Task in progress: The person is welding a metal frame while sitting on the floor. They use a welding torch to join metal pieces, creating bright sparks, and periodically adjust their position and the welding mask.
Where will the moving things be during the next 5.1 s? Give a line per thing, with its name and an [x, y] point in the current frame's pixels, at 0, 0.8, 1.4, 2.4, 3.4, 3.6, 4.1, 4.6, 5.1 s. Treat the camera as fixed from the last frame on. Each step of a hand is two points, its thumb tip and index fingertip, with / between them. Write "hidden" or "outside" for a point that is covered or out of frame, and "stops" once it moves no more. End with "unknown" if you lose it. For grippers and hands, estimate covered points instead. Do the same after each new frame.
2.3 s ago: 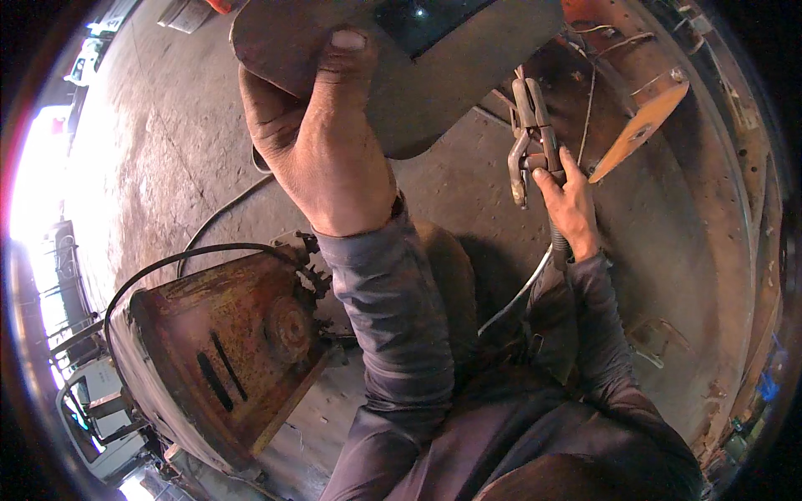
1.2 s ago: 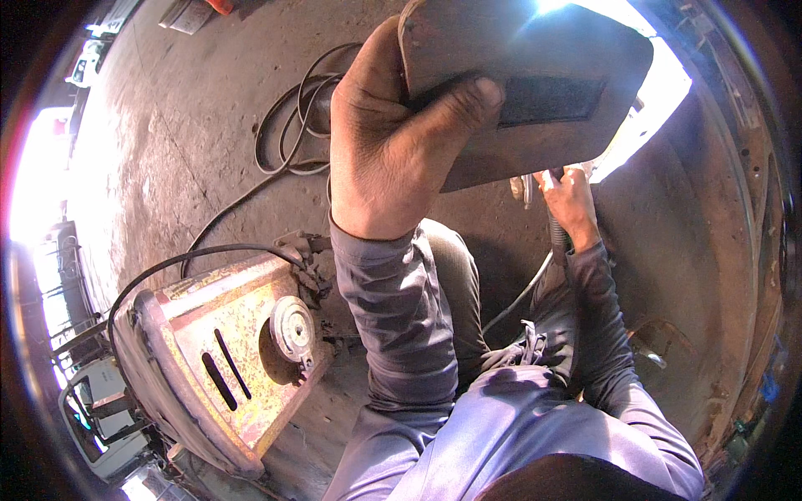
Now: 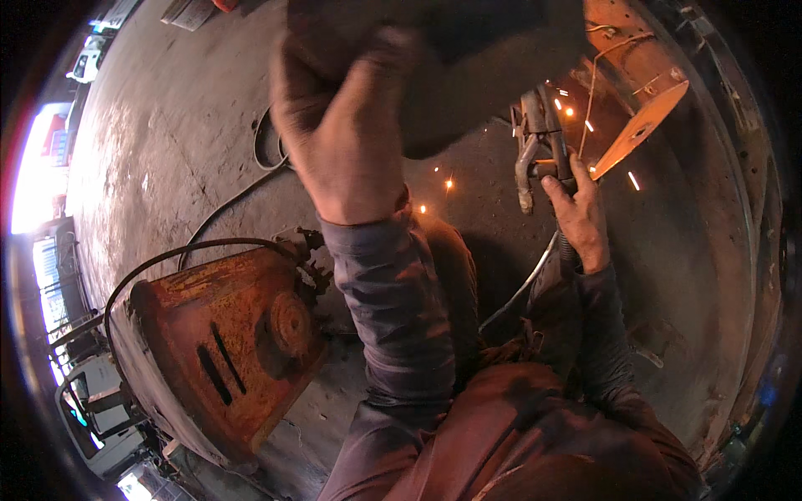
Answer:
handheld welding shield: [451, 50] [512, 85] [524, 92] [505, 72] [524, 86] [522, 86] [524, 87] [528, 87] [366, 38]
electrode holder with welding rod: [543, 148] [533, 181] [534, 188] [544, 171] [530, 183] [530, 183] [530, 183] [530, 183] [532, 157]
left hand: [381, 37]/outside [464, 73]/[436, 13] [469, 84]/[437, 23] [435, 47]/outside [467, 68]/[440, 13] [485, 78]/[456, 16] [488, 77]/[455, 14] [496, 82]/[468, 11] [314, 33]/[268, 19]
right hand: [550, 178]/[560, 151] [538, 176]/[548, 168] [534, 178]/[547, 185] [543, 178]/[559, 155] [533, 174]/[544, 167] [532, 174]/[543, 165] [532, 177]/[532, 172] [536, 172]/[541, 177] [538, 187]/[552, 163]

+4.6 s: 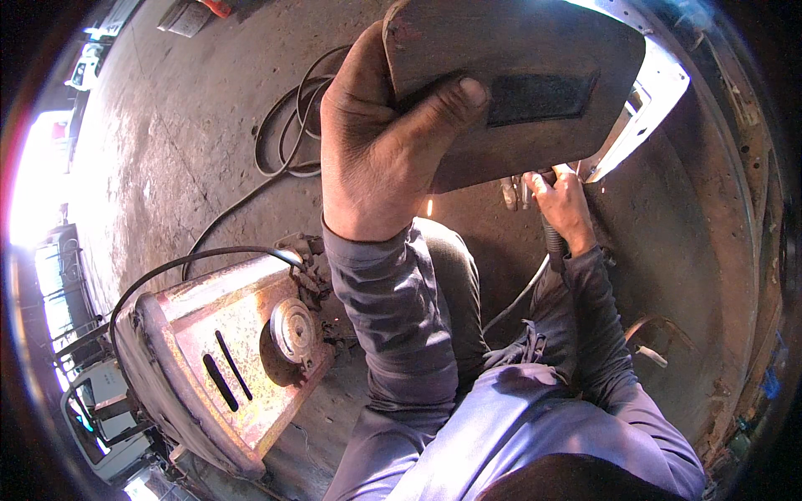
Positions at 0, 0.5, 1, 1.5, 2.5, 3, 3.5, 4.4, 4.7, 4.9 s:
handheld welding shield: [514, 91] [348, 48] [476, 72] [511, 96] [509, 90] [362, 49] [516, 97] [516, 100] [446, 61] [365, 49]
electrode holder with welding rod: [528, 184] [529, 158] [529, 171] [526, 191] [530, 182] [524, 155] [526, 187] [525, 191] [528, 162] [527, 156]
left hand: [480, 88]/[449, 15] [293, 48]/[250, 33] [427, 57]/[388, 6] [469, 84]/[439, 25] [468, 79]/[438, 18] [299, 51]/[263, 31] [475, 88]/[444, 21] [498, 89]/[467, 24] [380, 51]/[338, 7] [304, 52]/[263, 29]
right hand: [533, 173]/[539, 177] [535, 188]/[550, 163] [532, 180]/[543, 156] [529, 183]/[536, 177] [534, 185]/[541, 166] [526, 184]/[543, 164] [529, 183]/[540, 164] [529, 185]/[535, 177] [531, 187]/[545, 162] [532, 185]/[543, 164]

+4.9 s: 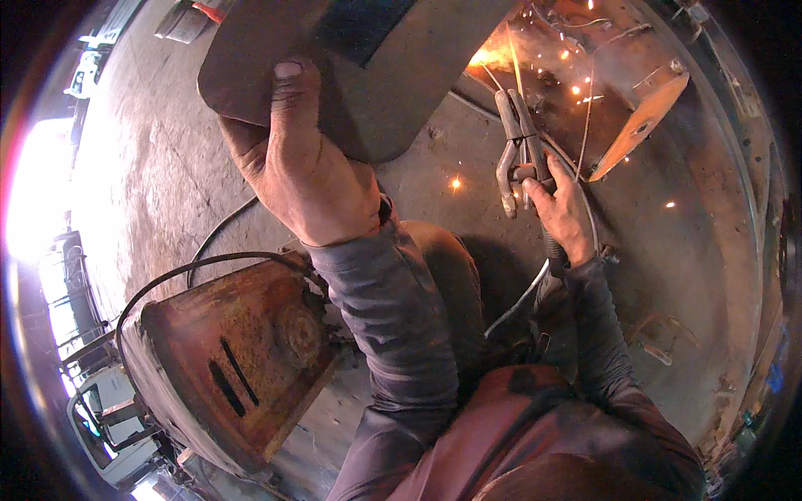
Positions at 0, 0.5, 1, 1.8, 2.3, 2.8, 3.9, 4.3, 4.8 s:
handheld welding shield: [348, 55] [354, 56] [489, 94] [493, 95] [432, 65] [364, 59] [392, 82] [493, 109] [480, 103]
electrode holder with welding rod: [524, 153] [521, 151] [522, 180] [523, 182] [528, 162] [528, 157] [527, 172] [536, 194] [547, 190]
left hand: [287, 62]/[249, 41] [302, 59]/[259, 40] [452, 82]/[423, 28] [459, 91]/[432, 29] [375, 55]/[333, 21] [302, 64]/[267, 44] [367, 60]/[342, 13] [458, 95]/[434, 39] [443, 84]/[419, 40]
right hand: [529, 182]/[541, 160] [528, 181]/[548, 156] [525, 183]/[539, 160] [523, 186]/[537, 167] [536, 185]/[543, 163] [536, 189]/[543, 167] [540, 204]/[556, 172] [537, 201]/[549, 174] [548, 210]/[549, 192]

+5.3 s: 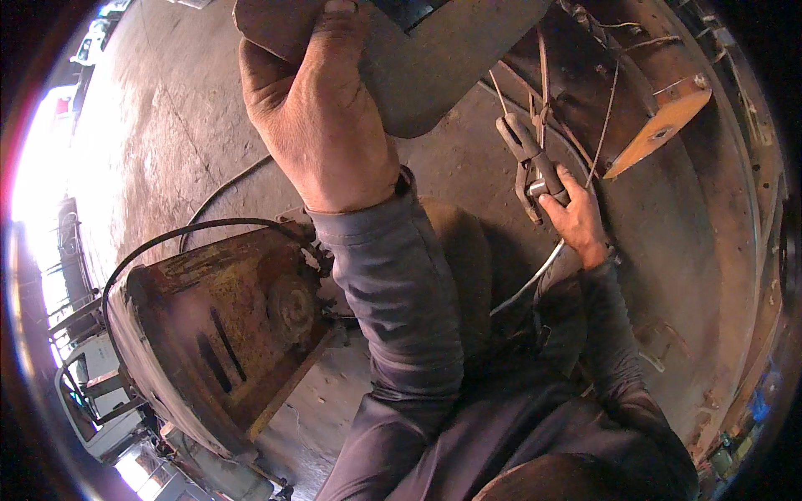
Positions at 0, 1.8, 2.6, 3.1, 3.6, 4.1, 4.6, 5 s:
handheld welding shield: [401, 35] [525, 95] [385, 30] [493, 59] [519, 78] [520, 83] outside [386, 4]
electrode holder with welding rod: [534, 165] [545, 191] [529, 165] [538, 172] [543, 181] [542, 180] [635, 261] [654, 274]
left hand: outside [510, 75]/[492, 17] [332, 9]/outside [446, 34]/outside [499, 66]/[482, 8] [496, 65]/[482, 16] [311, 20]/outside [262, 44]/[253, 28]
right hand: [544, 197]/[559, 168] [543, 197]/[549, 175] [541, 192]/[549, 158] [543, 190]/[548, 161] [543, 190]/[551, 164] [546, 189]/[548, 166] [626, 290]/[640, 264] [639, 298]/[656, 288]

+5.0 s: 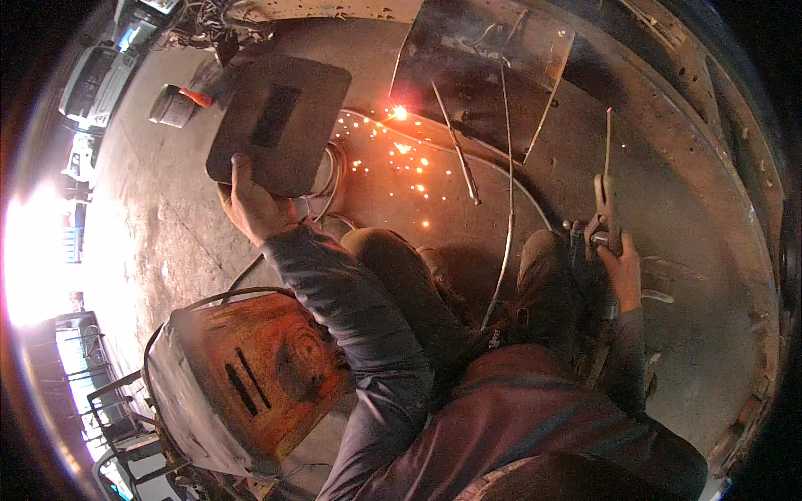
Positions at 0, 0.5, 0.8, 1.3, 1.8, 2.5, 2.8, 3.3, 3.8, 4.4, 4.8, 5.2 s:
handheld welding shield: [278, 125] [333, 213] [374, 240] [392, 237] [421, 233] stops
electrode holder with welding rod: [606, 220] [576, 209] [580, 203] [586, 210] [576, 203] [587, 208] stops
long metal clamp tool: [457, 148] [457, 148] [457, 148] [457, 148] [457, 148] [454, 139] [446, 138] [445, 137] [435, 140] [441, 144] [442, 144] [459, 139]
left hand: [239, 155]/[231, 146] [303, 233]/[302, 223] [349, 269]/[343, 271] [342, 267]/[339, 273] [317, 184]/[311, 173] [476, 170]/[455, 167] [461, 174]/[447, 168] [459, 172]/[445, 165] [445, 180]/[429, 170] [439, 191]/[430, 187] [457, 180]/[457, 184] [466, 186]/[470, 182]
right hand: [601, 247]/[620, 233] [574, 218]/[587, 210] [577, 214]/[589, 198] [582, 217]/[590, 208] [576, 206]/[580, 197] [463, 195]/[465, 188] [454, 205]/[456, 198] [459, 189]/[457, 200] [448, 195]/[448, 204] [434, 199]/[442, 212] [443, 212]/[445, 216] [464, 157]/[474, 143]

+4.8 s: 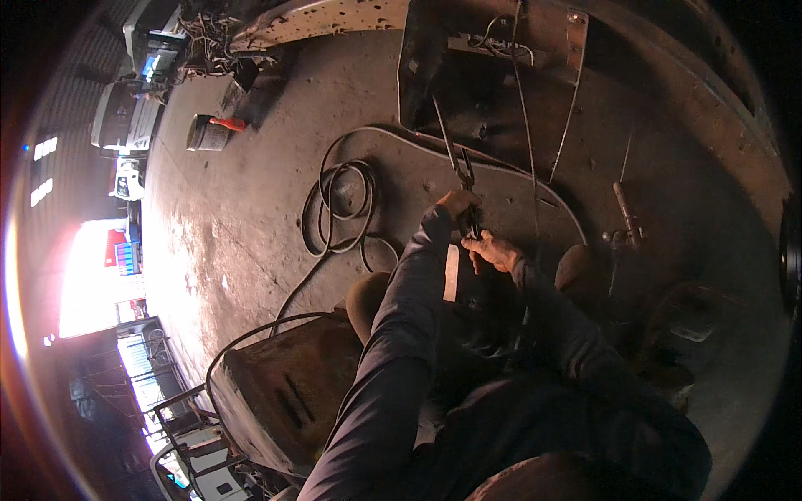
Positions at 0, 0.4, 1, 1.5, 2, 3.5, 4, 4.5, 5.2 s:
long metal clamp tool: [459, 163] [476, 156] [467, 172] [511, 175] [521, 175] [521, 178] [531, 179] [519, 180] [519, 182]
left hand: [479, 200]/[480, 204] [491, 203]/[496, 197] [465, 229]/[467, 223] [481, 231]/[490, 211] [495, 217]/[501, 198] [510, 220]/[505, 218] [511, 226]/[507, 223] [510, 228]/[504, 223] [502, 226]/[496, 220]
right hand: [465, 239]/[471, 239] [479, 182]/[490, 162] [454, 172]/[462, 174] [495, 180]/[499, 180] [506, 202]/[516, 191] [479, 258]/[473, 250] [484, 255]/[475, 252] [460, 268]/[457, 249] [457, 261]/[459, 247]

